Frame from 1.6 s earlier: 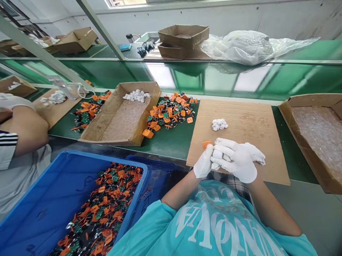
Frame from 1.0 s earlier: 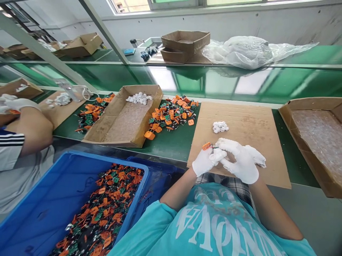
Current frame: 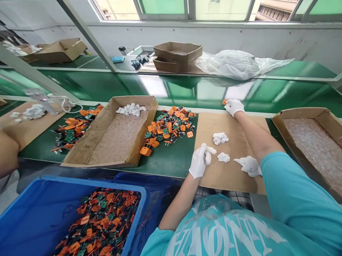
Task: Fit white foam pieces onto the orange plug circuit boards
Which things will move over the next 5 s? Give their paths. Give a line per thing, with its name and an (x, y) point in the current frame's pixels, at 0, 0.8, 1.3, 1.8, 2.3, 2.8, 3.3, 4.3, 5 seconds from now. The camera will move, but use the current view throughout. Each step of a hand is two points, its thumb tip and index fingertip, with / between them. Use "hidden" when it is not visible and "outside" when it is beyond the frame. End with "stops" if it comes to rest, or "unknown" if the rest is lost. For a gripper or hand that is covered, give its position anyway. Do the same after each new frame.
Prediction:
orange plug circuit board: (226, 103) (239, 112) stops
soft white cone-shaped bag: (249, 166) (265, 173) (269, 178) (275, 179) (279, 178) (254, 172) (261, 168) stops
left hand: (203, 143)/(213, 153) (256, 179)/(264, 163) (258, 177)/(264, 163) (258, 176)/(264, 163) (268, 173)/(272, 164) (243, 168)/(243, 168) (227, 165)/(233, 170) (192, 141)/(185, 135) (225, 158)/(225, 154)
right hand: (226, 107)/(226, 103) (262, 180)/(263, 167) (263, 175)/(263, 170) (275, 176)/(274, 172) (274, 184)/(275, 170) (249, 176)/(245, 165) (239, 165)/(237, 153) unknown

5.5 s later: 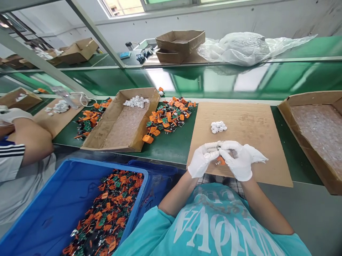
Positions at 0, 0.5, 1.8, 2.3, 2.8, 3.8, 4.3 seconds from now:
orange plug circuit board: (220, 156) (216, 153) (214, 144) (215, 147) (211, 151) (208, 162) (212, 147)
left hand: (220, 152)/(219, 144) (216, 145)/(216, 150) (214, 145)/(216, 165) (216, 147)/(216, 168) (219, 156)/(220, 164) (223, 159)/(226, 143) unknown
right hand: (222, 151)/(222, 148) (221, 154)/(217, 142) (218, 156)/(215, 146) (219, 155)/(218, 153) (216, 159)/(213, 149) (219, 160)/(218, 152) (214, 160)/(212, 151)

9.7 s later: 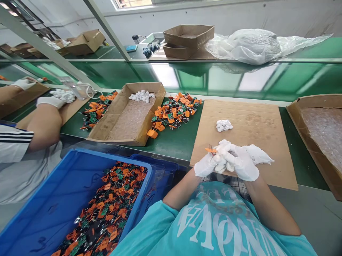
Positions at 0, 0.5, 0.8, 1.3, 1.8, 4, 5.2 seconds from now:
orange plug circuit board: (212, 151) (214, 144) (217, 145) (217, 147) (209, 151) (214, 143) (213, 146)
left hand: (217, 156)/(220, 164) (214, 144)/(217, 165) (216, 151)/(221, 166) (218, 148)/(220, 170) (220, 149)/(225, 153) (215, 148)/(216, 165) unknown
right hand: (222, 150)/(220, 158) (220, 157)/(217, 149) (219, 156)/(221, 152) (222, 150)/(220, 153) (222, 153)/(222, 146) (218, 156)/(218, 150) (219, 161)/(216, 147)

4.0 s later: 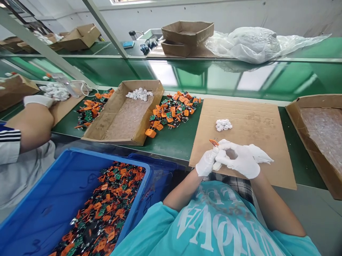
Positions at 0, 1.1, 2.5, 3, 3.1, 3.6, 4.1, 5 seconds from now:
orange plug circuit board: (214, 144) (214, 146) (221, 140) (198, 131) (191, 126) (232, 87) (237, 92) (237, 92)
right hand: (218, 156)/(218, 150) (218, 161)/(215, 147) (218, 157)/(217, 146) (214, 152)/(212, 150) (213, 144)/(211, 145) (232, 94)/(236, 89) (266, 148)/(264, 143) (249, 162)/(255, 147)

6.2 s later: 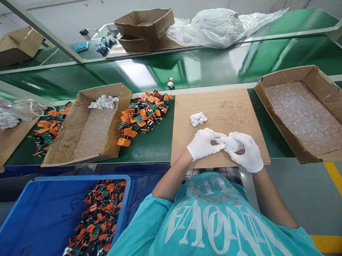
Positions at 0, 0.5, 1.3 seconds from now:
left hand: (222, 145)/(225, 137) (217, 141)/(224, 135) (203, 127)/(208, 126)
right hand: (230, 149)/(233, 135) (229, 148)/(233, 134) (230, 139)/(234, 128)

